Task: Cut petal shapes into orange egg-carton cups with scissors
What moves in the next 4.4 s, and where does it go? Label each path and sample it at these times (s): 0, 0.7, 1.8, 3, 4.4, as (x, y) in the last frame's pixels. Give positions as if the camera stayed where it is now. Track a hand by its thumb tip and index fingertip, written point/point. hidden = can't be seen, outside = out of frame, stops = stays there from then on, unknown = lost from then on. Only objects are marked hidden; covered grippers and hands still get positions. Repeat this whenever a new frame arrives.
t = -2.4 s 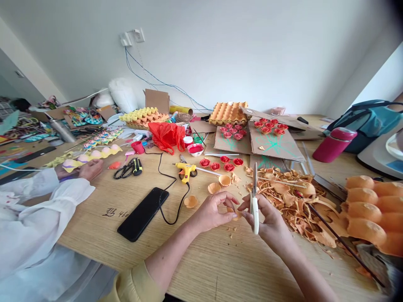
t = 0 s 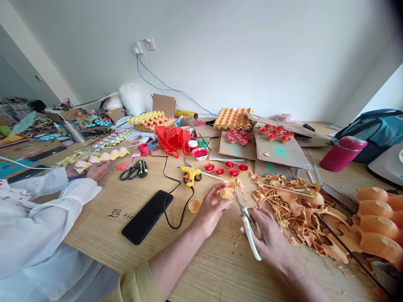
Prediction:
white-handled scissors: (246, 220) (248, 222) (249, 222) (249, 222) (260, 213)
orange egg-carton cup: (227, 194) (229, 200) (230, 201) (228, 198) (234, 200)
left hand: (231, 201)/(227, 187) (237, 208)/(231, 194) (238, 208)/(231, 194) (236, 205)/(228, 192) (240, 211)/(232, 191)
right hand: (241, 226)/(245, 227) (243, 230)/(243, 233) (244, 230)/(248, 236) (242, 231)/(244, 234) (249, 220)/(248, 219)

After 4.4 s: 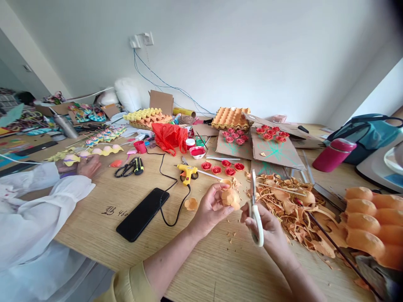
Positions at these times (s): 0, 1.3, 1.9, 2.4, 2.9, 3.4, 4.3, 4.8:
white-handled scissors: (255, 211) (266, 202) (260, 204) stops
orange egg-carton cup: (230, 198) (200, 199) (206, 206) (206, 206) (206, 207) (205, 208) hidden hidden
orange egg-carton cup: (191, 204) hidden (192, 204) (190, 204) (205, 203) (204, 205) (197, 201) (197, 201)
left hand: (236, 208)/(228, 189) (199, 205)/(198, 208) (195, 214)/(196, 197) (193, 210)/(195, 198) (208, 212)/(210, 199) (210, 217)/(211, 199) (200, 211)/(202, 198) unknown
right hand: (244, 217)/(243, 216) (248, 211)/(251, 205) (244, 213)/(247, 207) stops

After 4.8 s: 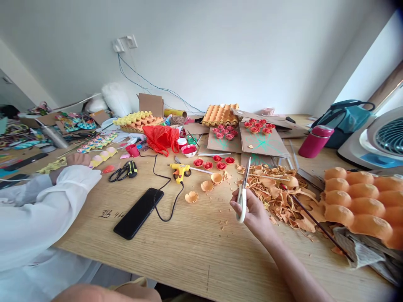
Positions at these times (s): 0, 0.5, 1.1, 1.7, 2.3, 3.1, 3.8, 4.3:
white-handled scissors: (243, 193) (243, 190) (241, 189) (240, 191) (239, 196) (230, 201) (230, 209) (237, 198)
orange egg-carton cup: (207, 185) (207, 185) (207, 185) (208, 185) (216, 192) (210, 190) (213, 199) (215, 200)
right hand: (230, 201)/(232, 198) (233, 199)/(234, 196) (233, 199)/(233, 197) (237, 197)/(236, 203) (235, 202)/(239, 206) (230, 207)/(234, 211) (228, 211)/(227, 222) (231, 198)/(234, 211)

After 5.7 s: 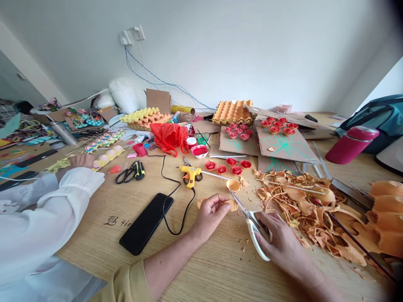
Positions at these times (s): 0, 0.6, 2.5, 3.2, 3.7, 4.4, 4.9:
white-handled scissors: (249, 219) (251, 217) (260, 222) (254, 217) (248, 217) stops
orange egg-carton cup: (232, 205) (210, 190) hidden (231, 200) (229, 204) (232, 206) (236, 210)
left hand: (233, 205)/(231, 207) (208, 183)/(209, 188) (253, 231)/(257, 221) (232, 205)/(227, 207) (232, 202)/(228, 204) (235, 204)/(230, 205) (239, 209)/(235, 208)
right hand: (250, 228)/(257, 234) (251, 226)/(256, 230) (256, 221)/(261, 228) (254, 223)/(258, 228) (252, 226)/(253, 226) (251, 227)/(253, 220) (249, 230)/(250, 222)

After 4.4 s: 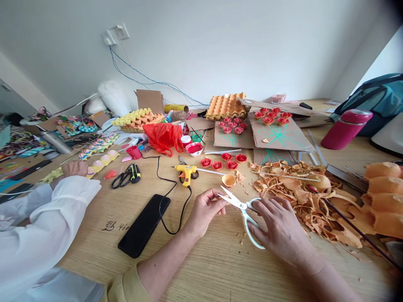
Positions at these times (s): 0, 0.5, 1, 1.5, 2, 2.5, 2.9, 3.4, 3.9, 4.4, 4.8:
white-handled scissors: (245, 211) (244, 212) (244, 215) (245, 217) (245, 217) (244, 218) (245, 217) (243, 217) (244, 216) (252, 210) (258, 202)
orange egg-carton cup: (227, 201) (231, 205) (234, 206) (235, 205) (235, 207) (235, 207) (234, 207) (231, 208) (229, 209) (233, 208) (237, 218)
left hand: (230, 199)/(225, 200) (233, 203)/(230, 203) (234, 206)/(231, 205) (234, 207)/(232, 206) (232, 207)/(232, 206) (236, 209)/(235, 210) (234, 208)/(234, 208) (233, 210)/(234, 211) (231, 209)/(231, 208) (233, 208)/(228, 209) (237, 214)/(231, 218)
right hand: (248, 220)/(250, 213) (246, 224)/(247, 215) (244, 229)/(247, 218) (244, 231)/(249, 224) (245, 231)/(254, 232) (244, 232)/(250, 227) (245, 232)/(254, 232) (244, 233)/(248, 224) (245, 227)/(251, 227) (249, 216)/(256, 222) (249, 215)/(248, 209)

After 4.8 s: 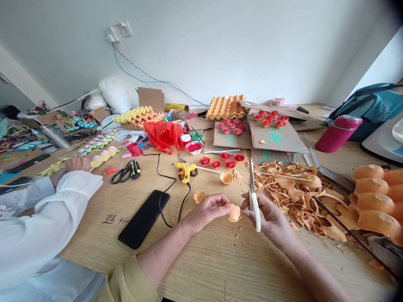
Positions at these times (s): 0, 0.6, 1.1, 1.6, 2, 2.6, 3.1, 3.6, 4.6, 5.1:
white-handled scissors: (254, 198) (250, 199) (255, 198) (252, 201) (257, 198) (259, 202) (258, 199) (261, 197) (244, 209) (238, 212)
orange egg-carton cup: (234, 212) (235, 220) (236, 215) (233, 211) (236, 204) (235, 203) (234, 202) (237, 203) (224, 193) (217, 189)
left hand: (234, 208)/(228, 213) (238, 215)/(236, 211) (243, 232)/(240, 196) (234, 213)/(238, 196) (236, 213)/(235, 193) (237, 214)/(236, 192) (237, 212)/(234, 189) (241, 218)/(239, 199) (225, 200)/(223, 197) (218, 194)/(216, 197)
right hand: (244, 210)/(244, 205) (241, 215)/(240, 206) (243, 212)/(243, 203) (239, 212)/(241, 206) (241, 211)/(246, 202) (244, 211)/(247, 202) (242, 212)/(245, 202) (244, 209)/(248, 201) (239, 218)/(244, 218) (237, 221)/(243, 222)

